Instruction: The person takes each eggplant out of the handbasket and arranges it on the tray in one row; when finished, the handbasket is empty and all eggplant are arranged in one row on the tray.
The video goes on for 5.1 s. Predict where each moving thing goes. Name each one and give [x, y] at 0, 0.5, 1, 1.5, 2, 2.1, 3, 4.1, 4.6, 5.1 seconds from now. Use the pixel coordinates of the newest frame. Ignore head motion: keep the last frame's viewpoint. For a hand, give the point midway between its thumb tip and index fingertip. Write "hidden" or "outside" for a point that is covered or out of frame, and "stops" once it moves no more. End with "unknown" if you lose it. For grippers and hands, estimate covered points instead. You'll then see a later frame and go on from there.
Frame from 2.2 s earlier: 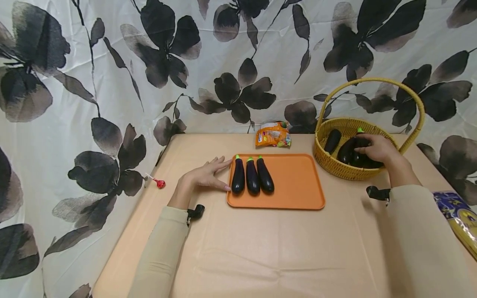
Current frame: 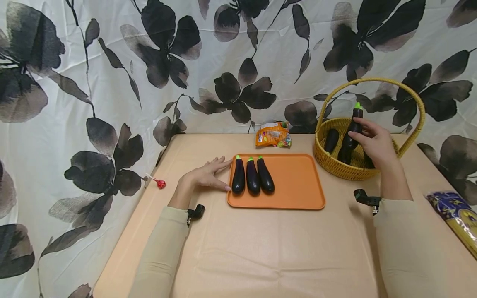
dark eggplant with green stem: [353, 129] [339, 131] [317, 139] [302, 146] [290, 156] [288, 158] [280, 173] [277, 177] stops
right hand: [353, 123] [337, 131] [315, 137] [299, 146] [286, 158] [284, 160] [275, 173] [273, 176] [274, 175] [287, 152]

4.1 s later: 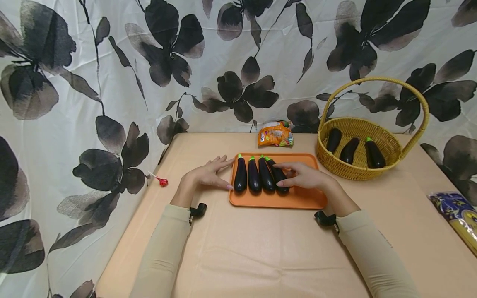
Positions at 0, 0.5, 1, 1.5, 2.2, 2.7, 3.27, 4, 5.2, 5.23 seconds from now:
long eggplant with purple stem: [349, 151] [349, 151] [349, 151] [349, 151] [349, 151] [349, 151] [348, 151] [346, 150] [348, 139] [348, 139]
right hand: [275, 176] [275, 175] [289, 152] [313, 138] [336, 134] [342, 138] [345, 143] [342, 146] [350, 132] [350, 131]

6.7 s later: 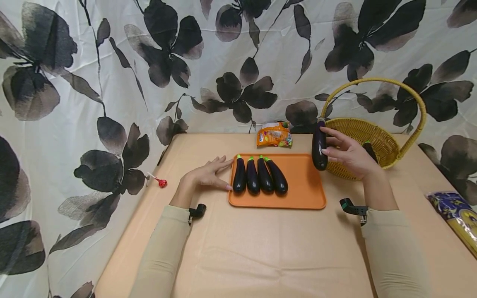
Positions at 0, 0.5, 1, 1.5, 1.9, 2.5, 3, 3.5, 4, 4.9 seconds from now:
long eggplant with purple stem: [320, 147] [308, 153] [299, 162] [293, 170] [292, 174] stops
right hand: [322, 140] [308, 148] [297, 158] [290, 166] [288, 169] [287, 171] [286, 171] [291, 159] [307, 139] [332, 131]

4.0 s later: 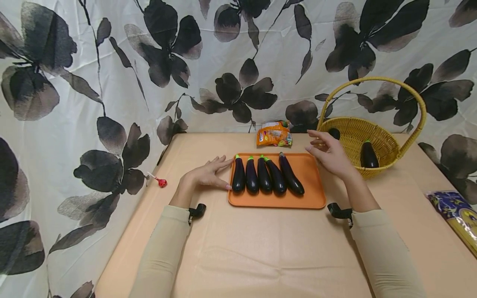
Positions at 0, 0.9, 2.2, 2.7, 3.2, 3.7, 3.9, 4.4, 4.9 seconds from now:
right hand: [307, 139] [332, 131] [330, 139] [331, 141] [331, 142] [334, 140] [335, 139] [338, 129] [338, 132]

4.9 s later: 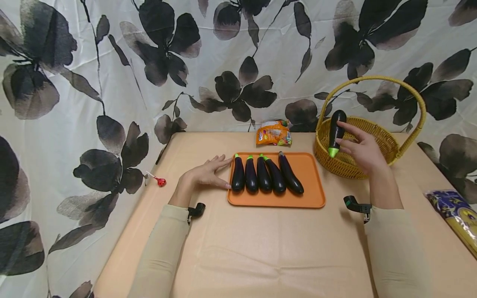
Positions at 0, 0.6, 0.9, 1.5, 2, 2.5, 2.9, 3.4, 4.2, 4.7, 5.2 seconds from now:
dark eggplant with green stem: [337, 132] [322, 135] [314, 139] [306, 153] [303, 161] [303, 169] [302, 172] stops
right hand: [338, 130] [323, 134] [316, 138] [307, 153] [303, 162] [302, 170] [301, 173] [300, 174] [301, 165] [308, 149] [322, 136]

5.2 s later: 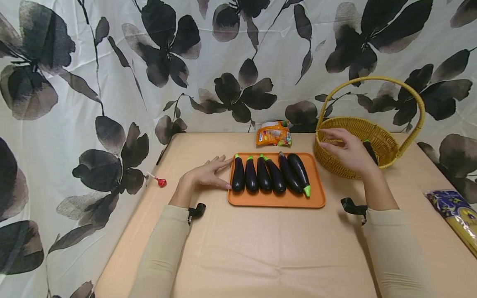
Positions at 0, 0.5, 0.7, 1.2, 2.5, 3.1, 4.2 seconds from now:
dark eggplant with green stem: [370, 151] [370, 151] [370, 151] [370, 151] [359, 155] [356, 151] [346, 133]
right hand: [321, 137] [339, 136] [344, 135] [356, 141] [352, 151] [353, 145] [349, 127]

